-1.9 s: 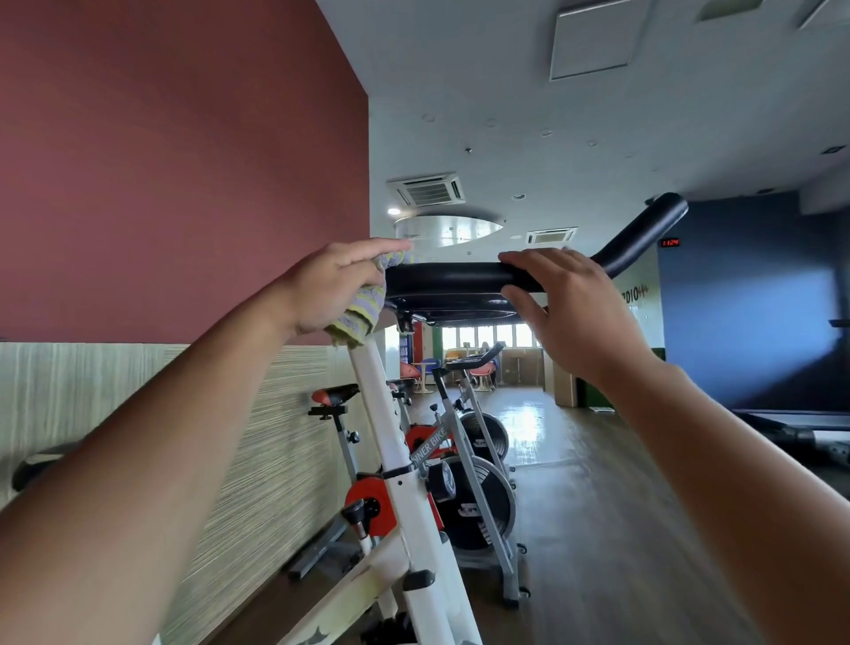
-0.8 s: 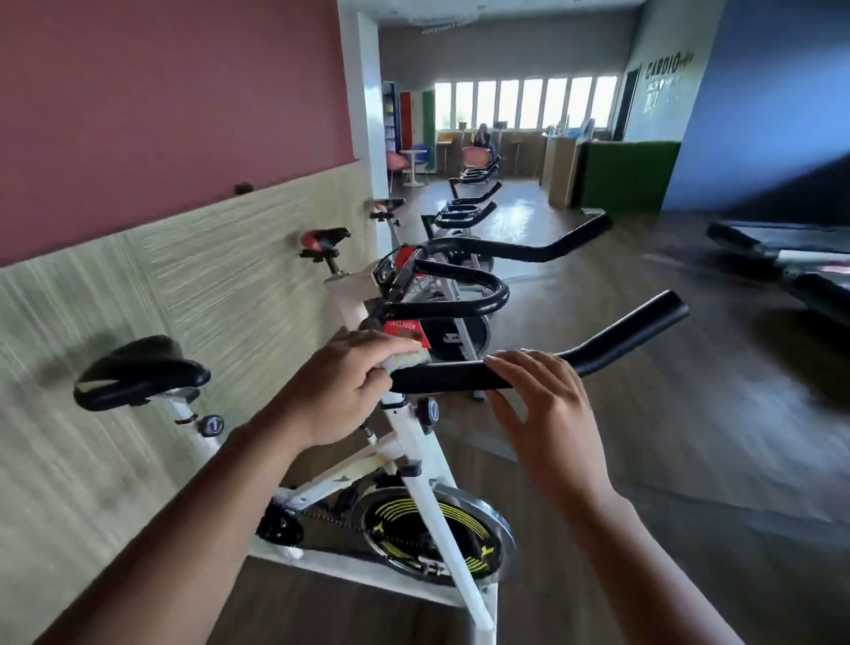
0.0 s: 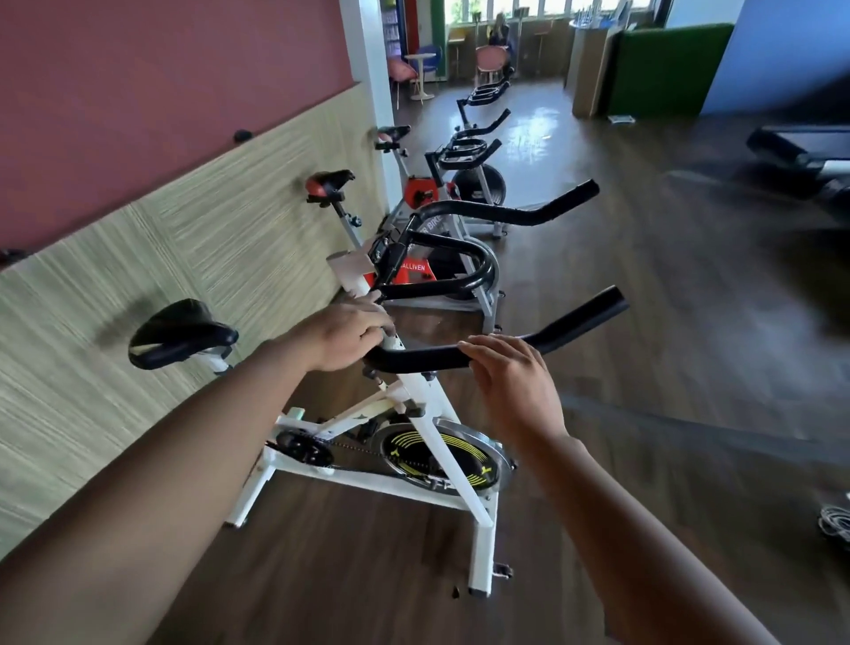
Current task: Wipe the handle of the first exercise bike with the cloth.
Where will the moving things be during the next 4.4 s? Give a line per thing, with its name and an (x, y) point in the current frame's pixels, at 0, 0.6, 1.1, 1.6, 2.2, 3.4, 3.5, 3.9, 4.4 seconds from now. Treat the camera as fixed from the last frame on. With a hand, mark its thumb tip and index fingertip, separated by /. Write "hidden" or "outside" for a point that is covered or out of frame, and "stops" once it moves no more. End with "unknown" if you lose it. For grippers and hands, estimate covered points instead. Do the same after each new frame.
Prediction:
grey and yellow striped cloth: (389, 339) (364, 351) (373, 361) (436, 356) (500, 354) (506, 354) (504, 350) (560, 301) (703, 286)
left hand: (374, 330)/(387, 338) (365, 345)/(389, 328) (398, 354)/(425, 338) (463, 346)/(484, 327) (530, 344)/(552, 319) (537, 346)/(554, 321) (538, 340)/(553, 317) (592, 279)/(593, 253) (743, 261)/(735, 233)
right hand: (475, 365)/(467, 347) (472, 370)/(466, 344) (525, 351)/(519, 339) (595, 323)/(606, 298) (607, 311)/(613, 290) (608, 310)/(616, 292) (610, 310)/(615, 293) (641, 299)/(634, 298) (783, 320)/(771, 324)

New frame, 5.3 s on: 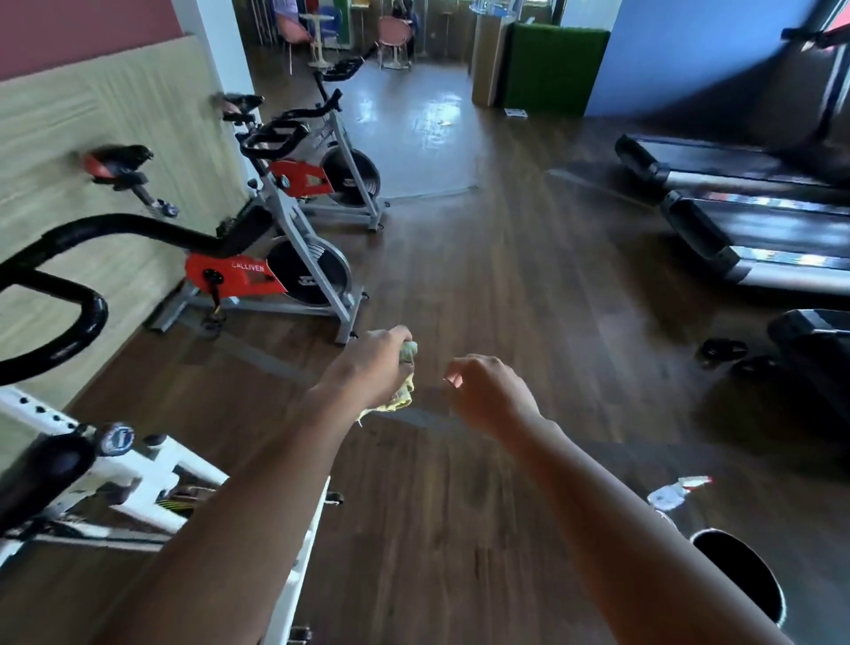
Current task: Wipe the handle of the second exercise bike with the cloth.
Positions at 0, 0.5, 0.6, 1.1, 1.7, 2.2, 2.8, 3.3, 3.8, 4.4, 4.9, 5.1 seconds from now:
grey and yellow striped cloth: (400, 383) (334, 325) (319, 316) (242, 246) (248, 234) (243, 239) (210, 232) (227, 261) (219, 261) (184, 247) (163, 233) (127, 217)
left hand: (411, 364)/(409, 343) (337, 314)/(322, 291) (322, 304)/(302, 282) (226, 224)/(198, 199) (232, 212)/(240, 201) (221, 218)/(231, 210) (201, 221)/(210, 214) (204, 235)/(208, 218) (199, 232)/(188, 220) (169, 219)/(151, 210) (151, 219)/(143, 202) (115, 213)/(112, 197)
right hand: (447, 377)/(446, 382) (369, 301)/(372, 314) (357, 288)/(353, 300) (287, 202)/(278, 191) (264, 211)/(260, 203) (262, 216)/(258, 205) (261, 217)/(257, 206) (262, 209)/(255, 209) (232, 209)/(231, 216) (195, 231)/(186, 226) (189, 231)/(182, 229) (188, 231)/(180, 228)

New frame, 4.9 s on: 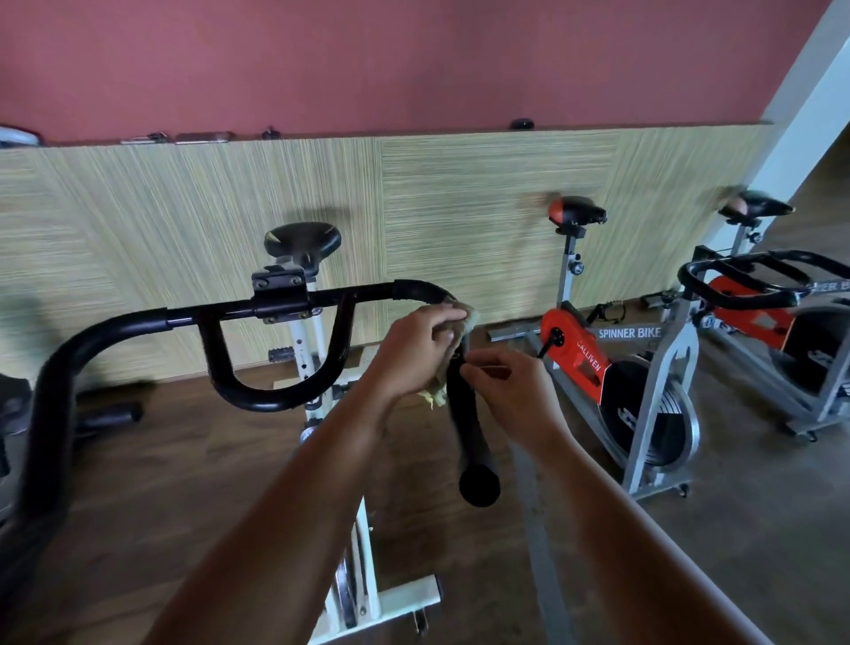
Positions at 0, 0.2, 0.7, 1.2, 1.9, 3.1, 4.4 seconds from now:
grey and yellow striped cloth: (449, 348) (447, 309) (413, 288) (451, 324) (440, 318) (435, 403) (487, 394)
left hand: (450, 331)/(464, 309) (439, 302)/(456, 284) (398, 305)/(415, 289) (439, 315)/(468, 304) (439, 306)/(439, 287) (444, 364)/(455, 341) (452, 338)/(461, 337)
right hand: (465, 368)/(466, 358) (463, 367)/(463, 357) (465, 365)/(466, 354) (467, 369)/(468, 361) (469, 368)/(469, 364) (468, 370)/(466, 364) (498, 363)/(498, 347)

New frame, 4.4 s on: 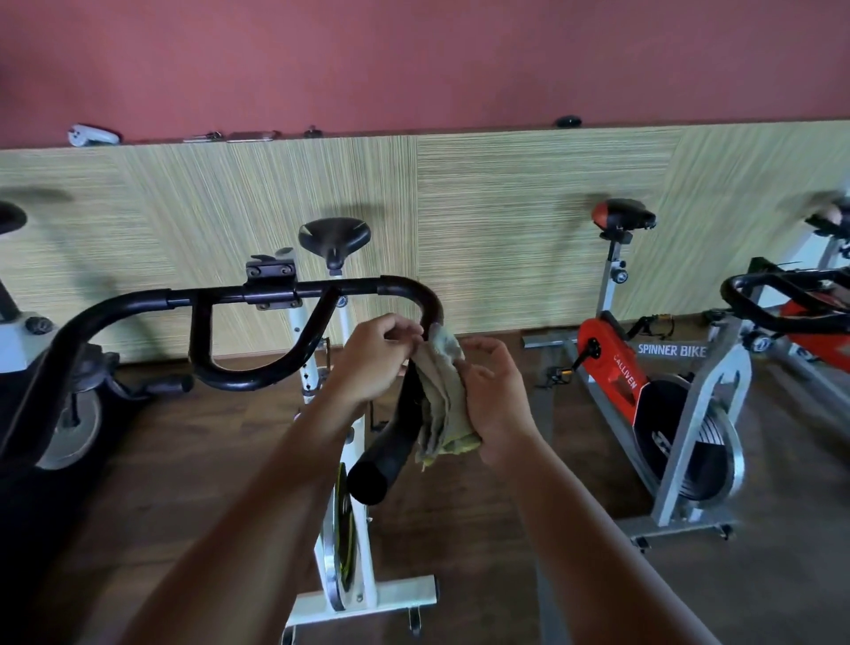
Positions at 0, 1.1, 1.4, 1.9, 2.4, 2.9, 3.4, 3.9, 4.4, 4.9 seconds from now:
grey and yellow striped cloth: (444, 396) (438, 382) (440, 375) (448, 344) (445, 313) (438, 303) (431, 297) (431, 297) (429, 290) (430, 315)
left hand: (416, 337)/(424, 336) (415, 348)/(423, 333) (419, 351)/(427, 334) (419, 350)/(430, 329) (415, 349)/(424, 335) (395, 375)/(397, 371) (458, 390)/(465, 389) (443, 328)/(437, 316) (440, 331)/(430, 315) (420, 376)/(421, 357)
right hand: (458, 366)/(456, 349) (439, 348)/(439, 343) (438, 337)/(436, 346) (435, 301)/(438, 318) (421, 280)/(421, 282) (425, 280)/(418, 278) (427, 283)/(416, 278) (426, 281)/(415, 283) (423, 275)/(413, 278) (437, 316)/(418, 310)

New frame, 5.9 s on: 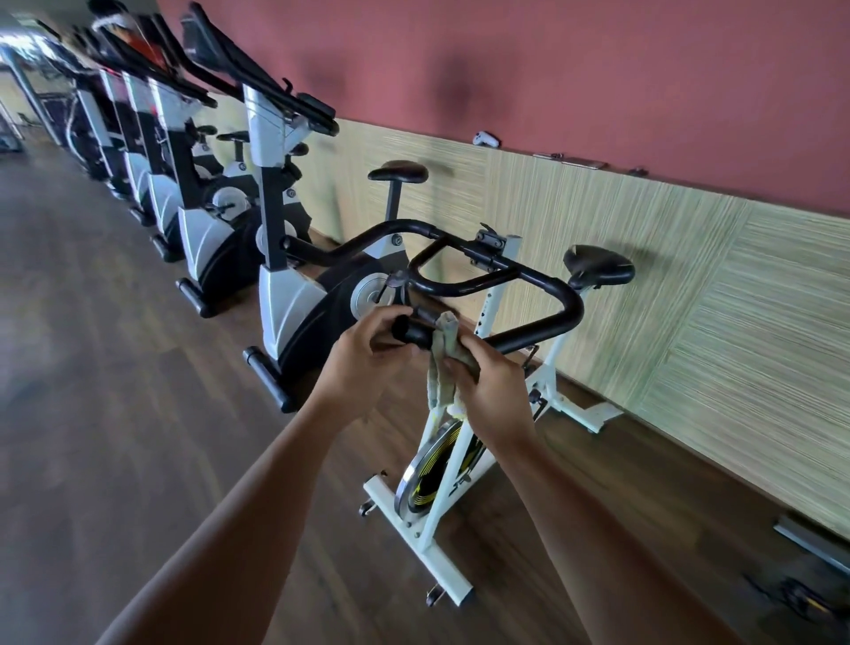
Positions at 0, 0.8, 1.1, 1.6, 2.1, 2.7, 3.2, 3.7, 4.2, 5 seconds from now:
grey and yellow striped cloth: (445, 359) (416, 360) (425, 366) (429, 371) (422, 374) (434, 363) (432, 372) (421, 372) (460, 379) (526, 366)
left hand: (414, 351)/(415, 314) (405, 333)/(392, 323) (419, 344)/(388, 329) (431, 361)/(402, 354) (392, 365)/(386, 369) (413, 359)/(411, 353) (428, 368)/(418, 362) (419, 365)/(403, 362) (455, 370)/(444, 369) (520, 356)/(499, 352)
right hand: (448, 356)/(448, 334) (418, 345)/(424, 322) (451, 343)/(442, 323) (441, 344)/(437, 334) (457, 350)/(452, 336) (460, 346)/(449, 332) (457, 354)/(445, 342) (467, 353)/(451, 349) (515, 344)/(505, 348) (558, 327)/(551, 329)

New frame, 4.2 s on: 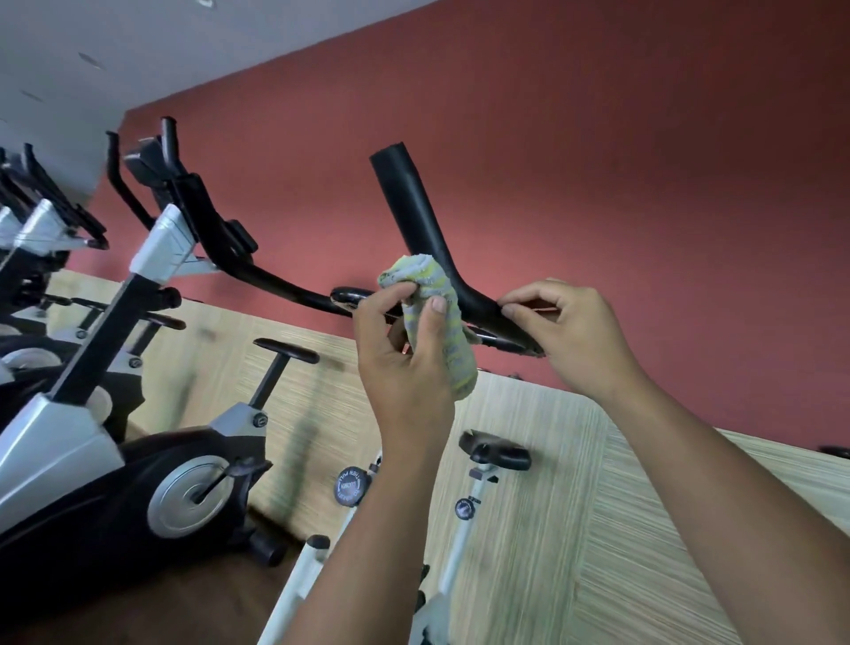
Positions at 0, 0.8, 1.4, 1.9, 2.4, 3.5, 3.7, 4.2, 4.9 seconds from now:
grey and yellow striped cloth: (438, 319) (513, 365) (549, 376) (517, 370) (508, 356) (538, 380) (523, 372) (549, 383) (572, 392)
left hand: (433, 300)/(419, 290) (506, 346)/(477, 339) (550, 365)/(529, 354) (502, 341)/(474, 335) (493, 321)/(460, 326) (519, 356)/(513, 342) (509, 351)/(493, 349) (529, 360)/(541, 360) (559, 363)/(532, 367)
right hand: (507, 308)/(497, 305) (543, 329)/(536, 328) (544, 331)/(538, 328) (544, 336)/(537, 331) (545, 335)/(540, 330) (546, 338)/(545, 334) stops

